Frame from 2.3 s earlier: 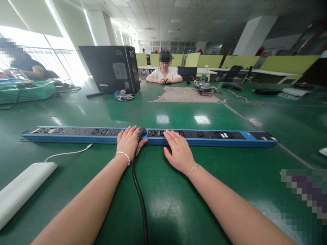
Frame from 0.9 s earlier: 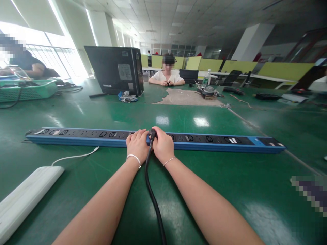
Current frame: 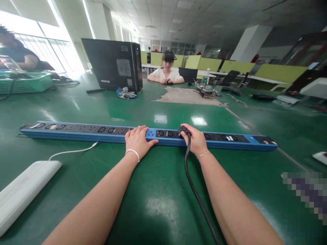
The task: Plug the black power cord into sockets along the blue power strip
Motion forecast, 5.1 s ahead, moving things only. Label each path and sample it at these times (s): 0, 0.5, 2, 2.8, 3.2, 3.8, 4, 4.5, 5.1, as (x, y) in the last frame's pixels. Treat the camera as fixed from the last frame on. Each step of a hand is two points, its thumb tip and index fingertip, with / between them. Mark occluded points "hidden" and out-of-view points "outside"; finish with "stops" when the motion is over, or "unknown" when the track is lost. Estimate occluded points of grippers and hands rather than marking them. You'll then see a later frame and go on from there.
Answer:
black power cord: (190, 181) (183, 182) (180, 182) (181, 181) (180, 181) (224, 182) (236, 185) (232, 186) (231, 188)
left hand: (156, 139)/(149, 128) (156, 139)/(149, 128) (157, 139)/(149, 128) (162, 146)/(163, 132) stops
right hand: (182, 132)/(180, 126) (180, 135)/(178, 128) (180, 136)/(178, 129) (180, 134)/(180, 129) (179, 134)/(180, 129) (216, 127)/(215, 125) (225, 131)/(222, 130) (221, 133)/(219, 131) (218, 138)/(218, 133)

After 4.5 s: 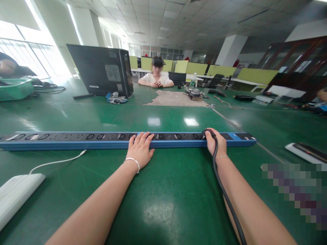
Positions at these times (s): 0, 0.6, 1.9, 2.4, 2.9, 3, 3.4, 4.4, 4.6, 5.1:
black power cord: (219, 181) (218, 183) (227, 196) (230, 198) (222, 189) (223, 189) (234, 190) (260, 190) (258, 189) (262, 190)
right hand: (207, 132)/(206, 130) (205, 137)/(205, 133) (209, 137)/(207, 131) (209, 139)/(208, 132) (208, 137)/(211, 136) (212, 134)/(214, 134) unknown

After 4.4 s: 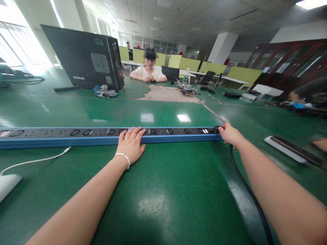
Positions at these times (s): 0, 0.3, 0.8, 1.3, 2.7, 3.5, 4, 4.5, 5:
black power cord: (242, 178) (240, 178) (244, 178) (244, 178) (258, 184) (256, 179) (259, 180) (262, 179) (265, 178)
right hand: (218, 128)/(221, 129) (218, 129)/(221, 129) (217, 129)/(221, 130) (216, 129)/(220, 131) (235, 127)/(234, 132) (226, 128)/(229, 133) (225, 129)/(228, 132) unknown

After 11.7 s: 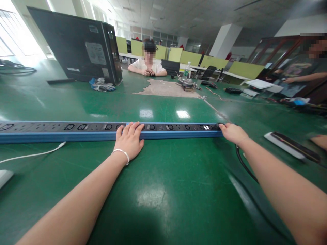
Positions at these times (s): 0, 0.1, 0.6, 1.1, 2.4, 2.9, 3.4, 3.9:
black power cord: (244, 165) (244, 167) hidden hidden (222, 163) (220, 164) (223, 164) (223, 166)

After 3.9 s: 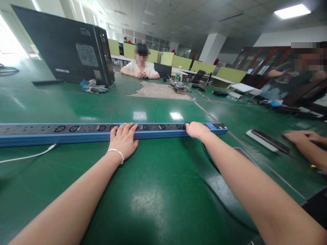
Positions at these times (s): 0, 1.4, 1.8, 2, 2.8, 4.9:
black power cord: (211, 161) (209, 160) (206, 163) (206, 163) (217, 172) (180, 170)
right hand: (185, 124)/(189, 130) (185, 124)/(189, 129) (187, 124)/(189, 130) (187, 125)/(190, 130) (188, 121)/(191, 131) (154, 125)/(158, 127)

